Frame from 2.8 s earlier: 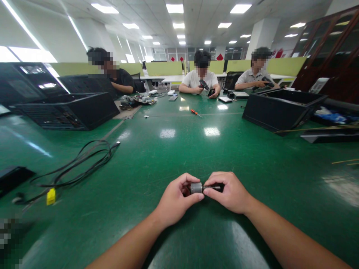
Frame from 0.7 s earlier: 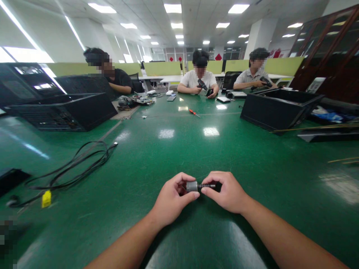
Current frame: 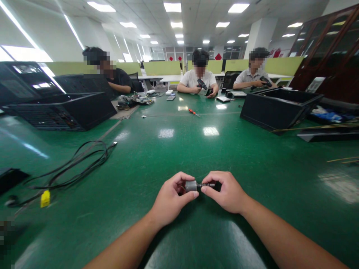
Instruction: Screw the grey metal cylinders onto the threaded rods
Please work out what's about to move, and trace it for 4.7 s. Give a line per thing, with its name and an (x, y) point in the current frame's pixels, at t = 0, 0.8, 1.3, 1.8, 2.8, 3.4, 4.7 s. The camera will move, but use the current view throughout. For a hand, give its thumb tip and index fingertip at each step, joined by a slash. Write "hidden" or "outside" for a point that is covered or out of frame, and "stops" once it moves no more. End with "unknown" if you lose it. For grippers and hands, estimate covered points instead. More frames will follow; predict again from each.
small metal coil spring: (204, 185) (205, 185) (205, 184) (206, 184) (208, 183) (211, 182) (214, 179)
right hand: (203, 188)/(203, 189) (204, 188)/(204, 189) (205, 188)/(205, 189) (205, 187)/(205, 189) (207, 187)/(206, 188) (207, 185)/(208, 187) (209, 184)/(209, 185)

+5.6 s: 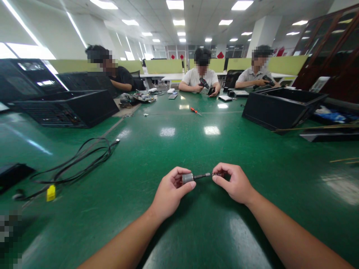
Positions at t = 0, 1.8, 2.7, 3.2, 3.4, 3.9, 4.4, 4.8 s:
grey metal cylinder with shaft: hidden outside outside (129, 230) (151, 218) (190, 197) (198, 188) (197, 184)
small metal coil spring: (219, 174) (211, 205) hidden hidden hidden hidden hidden hidden
small metal coil spring: hidden hidden hidden hidden hidden (196, 194) (203, 189) (208, 185)
left hand: (195, 181)/(191, 174) (194, 232)/(206, 216) unknown
right hand: (214, 175)/(214, 176) (213, 214)/(206, 207) (207, 180)/(201, 174) (206, 182)/(200, 176) (206, 182)/(200, 176) (207, 175)/(205, 173) (201, 184)/(202, 182) (208, 191)/(204, 186)

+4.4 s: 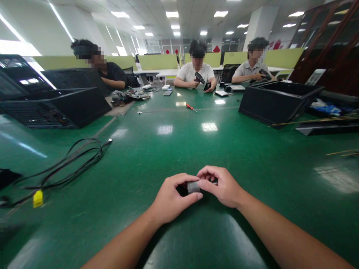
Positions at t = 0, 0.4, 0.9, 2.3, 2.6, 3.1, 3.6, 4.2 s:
small metal coil spring: (199, 188) (204, 183) stops
left hand: (201, 195)/(201, 184) (200, 192)/(198, 179) stops
right hand: (197, 184)/(198, 181) (204, 190)/(200, 185) (201, 188)/(198, 184) (201, 187)/(202, 189) stops

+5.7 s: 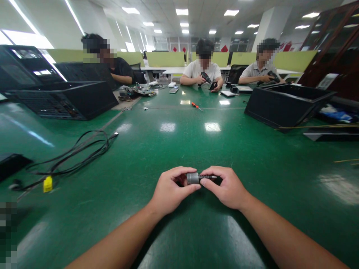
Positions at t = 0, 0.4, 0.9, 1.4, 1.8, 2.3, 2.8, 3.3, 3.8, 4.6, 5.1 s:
right hand: (201, 182)/(200, 180) (203, 181)/(200, 181) (203, 181)/(200, 181) (204, 181)/(201, 182) (204, 181)/(202, 181) (204, 180)/(202, 180) (206, 179)/(204, 179) (206, 179)/(204, 179) (206, 179)/(205, 179) stops

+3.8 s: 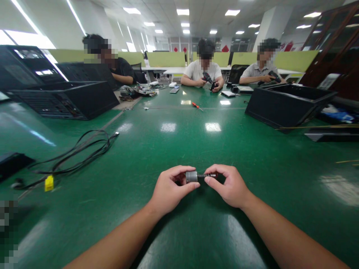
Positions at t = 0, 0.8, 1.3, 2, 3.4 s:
small metal coil spring: (207, 175) (208, 175) (210, 175) (213, 174) (216, 171)

